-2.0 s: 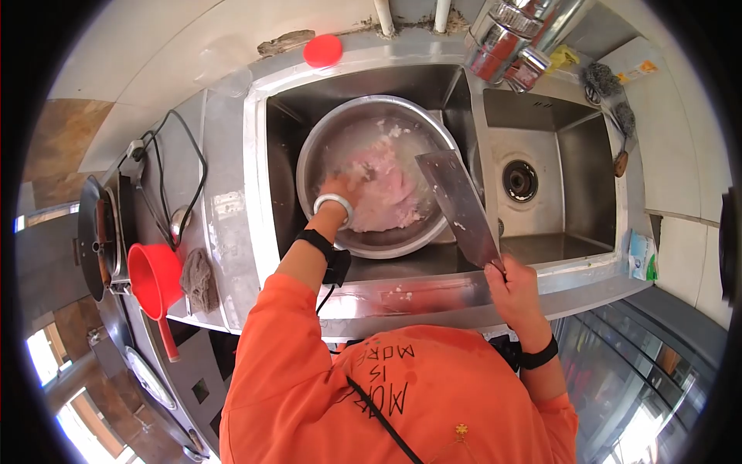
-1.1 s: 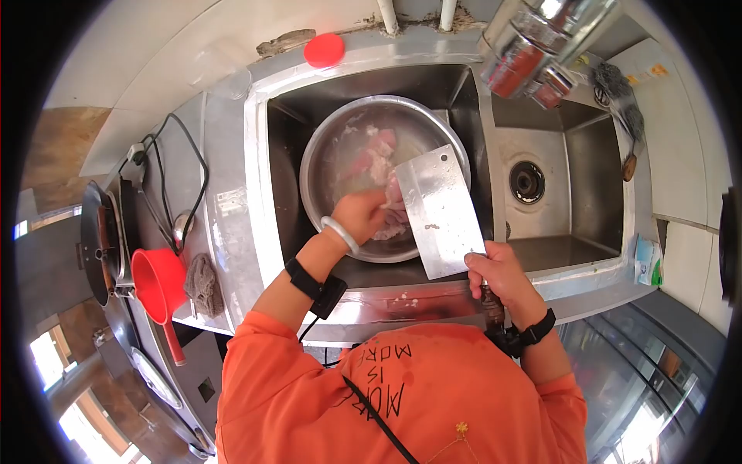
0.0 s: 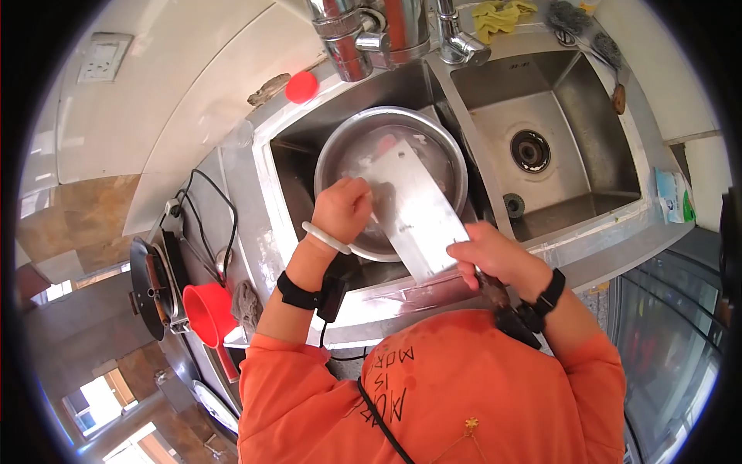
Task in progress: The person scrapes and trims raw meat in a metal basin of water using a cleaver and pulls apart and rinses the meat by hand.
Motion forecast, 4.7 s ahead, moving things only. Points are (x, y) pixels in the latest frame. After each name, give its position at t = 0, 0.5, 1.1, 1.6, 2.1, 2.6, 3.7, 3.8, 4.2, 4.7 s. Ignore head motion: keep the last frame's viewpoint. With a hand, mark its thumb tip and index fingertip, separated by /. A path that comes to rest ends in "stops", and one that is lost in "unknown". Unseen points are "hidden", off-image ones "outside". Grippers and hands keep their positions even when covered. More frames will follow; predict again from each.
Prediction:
steel cleaver: (417, 213) (433, 209) (466, 185) (459, 190) (450, 188) (413, 204) (412, 203) (419, 213) (421, 192) (415, 203)
large piece of raw pink meat: (376, 215) (378, 185) (411, 191) (400, 190) (403, 191) (359, 183) (375, 208) (363, 187) (371, 189) (367, 200)
left hand: (364, 198)/(365, 197) (352, 161)/(353, 158) (408, 222)/(402, 211) (396, 196)/(389, 198) (384, 193)/(383, 192) (354, 195)/(349, 198) (370, 181)/(370, 179) (349, 165)/(351, 164) (362, 160)/(364, 162) (366, 157)/(369, 160)
right hand: (449, 249)/(454, 256) (463, 243)/(465, 253) (491, 227)/(489, 231) (485, 233)/(485, 237) (477, 231)/(479, 236) (444, 240)/(448, 244) (438, 236)/(441, 242) (450, 251)/(451, 255) (448, 225)/(449, 230) (446, 237)/(448, 242)

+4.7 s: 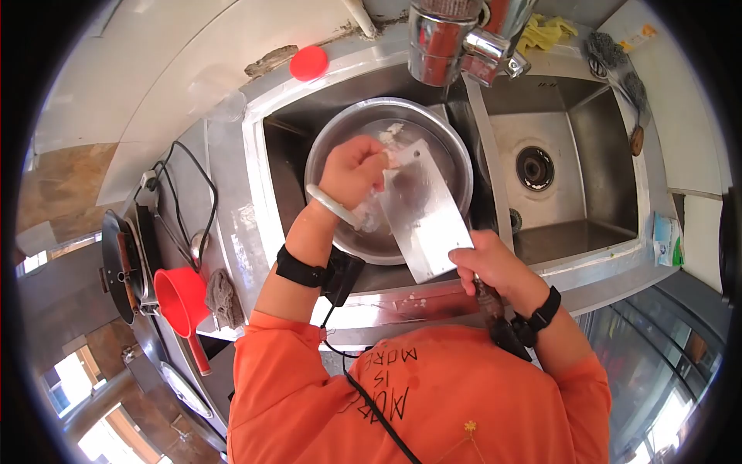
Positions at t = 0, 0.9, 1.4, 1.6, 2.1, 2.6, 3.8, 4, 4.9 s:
steel cleaver: (424, 215) (440, 197) (438, 153) (447, 210) (436, 227) (453, 179) (515, 195) (513, 198) (502, 199)
large piece of raw pink meat: (373, 206) (390, 215) (435, 194) (382, 207) (371, 202) (388, 210) (424, 185) (413, 200) (408, 218)
left hand: (379, 157)/(382, 161) (409, 170)/(414, 176) (430, 180)/(433, 185) (382, 146)/(388, 151) (384, 143)/(399, 146) (412, 154)/(418, 158) (414, 187)/(405, 173) (386, 173)/(394, 178) (404, 204)/(422, 186)
right hand: (453, 256)/(454, 261) (462, 239)/(466, 251) (455, 218)/(460, 234) (472, 260)/(480, 272) (466, 273)/(465, 277) (470, 228)/(472, 233) (525, 251)/(525, 256) (522, 255)/(519, 256) (514, 263)/(513, 266)

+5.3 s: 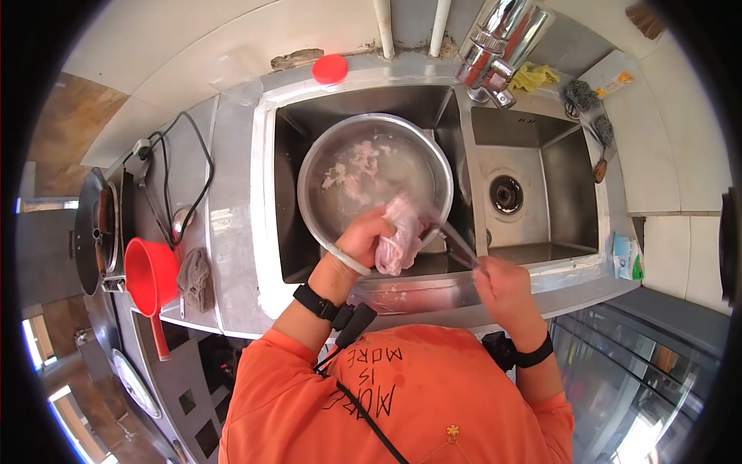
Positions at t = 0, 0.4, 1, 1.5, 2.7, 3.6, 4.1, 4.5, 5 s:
steel cleaver: (446, 233) (423, 246) (438, 221) (427, 232) (421, 147) (402, 146) (449, 144) (396, 159) (411, 153)
large piece of raw pink meat: (400, 234) (391, 269) (387, 254) (380, 247) (391, 241) (399, 248) (364, 247) (388, 247) (397, 267)
left hand: (391, 232)/(420, 215) (384, 248)/(411, 222) (375, 246)/(400, 221) (373, 238)/(395, 204) (374, 257)/(408, 213) (386, 261)/(409, 239) (357, 256)/(368, 246) (378, 271)/(392, 258) (384, 284)/(396, 284)
right hand: (479, 272)/(482, 267) (476, 279)/(477, 271) (479, 263)/(482, 258) (478, 260)/(480, 256) (435, 235)/(439, 196) (428, 217)/(431, 214) (460, 212)/(461, 208) (422, 239)/(429, 235) (429, 225)/(432, 223)

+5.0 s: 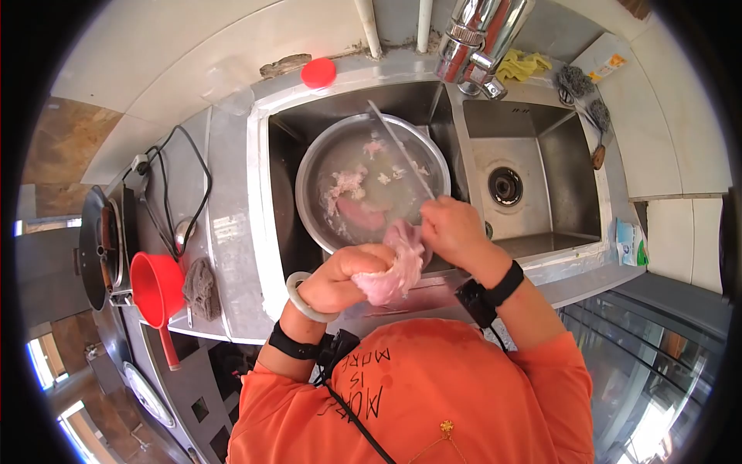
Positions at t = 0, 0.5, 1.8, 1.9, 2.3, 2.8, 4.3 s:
steel cleaver: (402, 152) (409, 155) (369, 175) (372, 175) (418, 153) (425, 153) (372, 209)
large piece of raw pink meat: (394, 267) (380, 232) (387, 239) (387, 239) (380, 230) (379, 199) (343, 218)
left hand: (381, 285)/(393, 284) (366, 249)/(385, 219) (374, 257)/(395, 236) (375, 256)/(396, 236) (369, 241)/(384, 228) (356, 219)/(356, 214) (338, 212)/(334, 217)
right hand: (425, 223)/(428, 220) (431, 227)/(435, 226) (413, 240)/(414, 228) (412, 241)/(414, 229) (437, 206)/(437, 202) (443, 205)/(446, 203) (405, 232)/(403, 235)

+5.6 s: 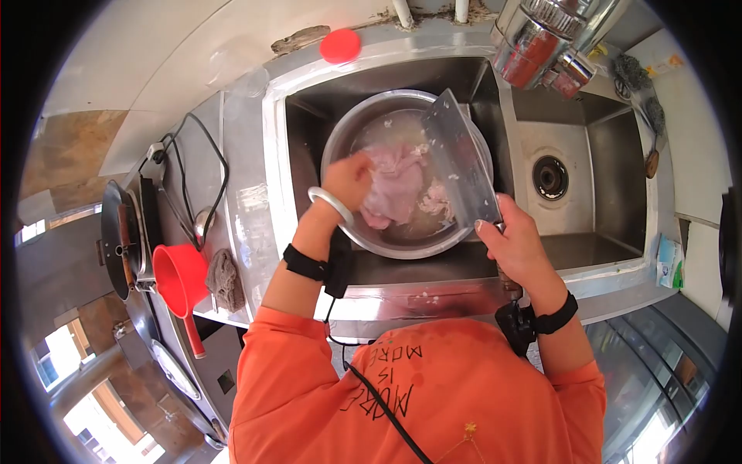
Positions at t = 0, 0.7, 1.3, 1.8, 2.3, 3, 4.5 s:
steel cleaver: (463, 162) (456, 167) (467, 157) (415, 241) (388, 242) (452, 179) (417, 163)
large piece of raw pink meat: (392, 186) (393, 166) (407, 192) (398, 248) (394, 242) (398, 247) (420, 231)
left hand: (366, 169)/(370, 166) (404, 182)/(400, 166) (392, 198)/(414, 175) (394, 245)/(423, 205) (378, 242)/(403, 211) (385, 270)/(416, 214) (421, 239)/(430, 198)
right hand: (480, 225)/(480, 208) (475, 234)/(469, 221) (501, 237)/(502, 205) (483, 257)/(485, 253) (475, 262)/(474, 254) (505, 234)/(508, 228) (442, 243)/(443, 235)

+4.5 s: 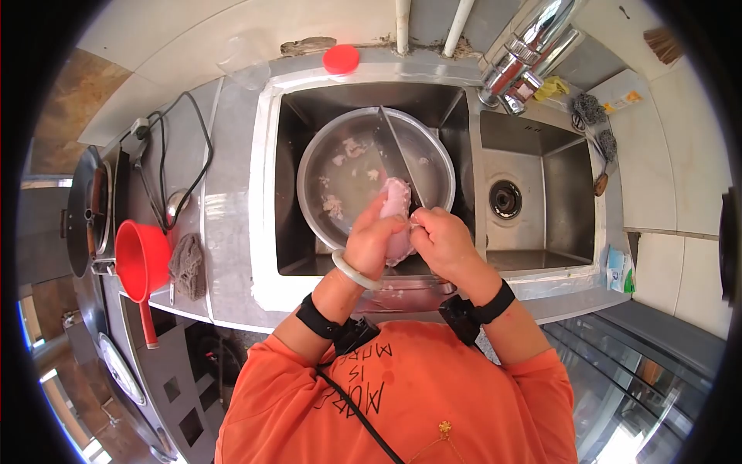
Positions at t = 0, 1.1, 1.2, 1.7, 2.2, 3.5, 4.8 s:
steel cleaver: (400, 160) (388, 148) (399, 148) (443, 157) (415, 140) (421, 144) (377, 154)
large piece of raw pink meat: (397, 218) (384, 203) (384, 202) (364, 179) (363, 150) (403, 197) (390, 228)
left hand: (400, 221)/(407, 191) (375, 196)/(386, 168) (375, 195)/(385, 166) (335, 165)/(350, 139) (329, 134)/(348, 115) (401, 212)/(393, 208) (394, 223)/(393, 218)
right hand: (416, 229)/(415, 224) (409, 219)/(410, 218) (413, 217)/(414, 217) (445, 214)/(447, 214) (416, 208)/(420, 200) (430, 218)/(435, 210) (407, 225)/(406, 212)

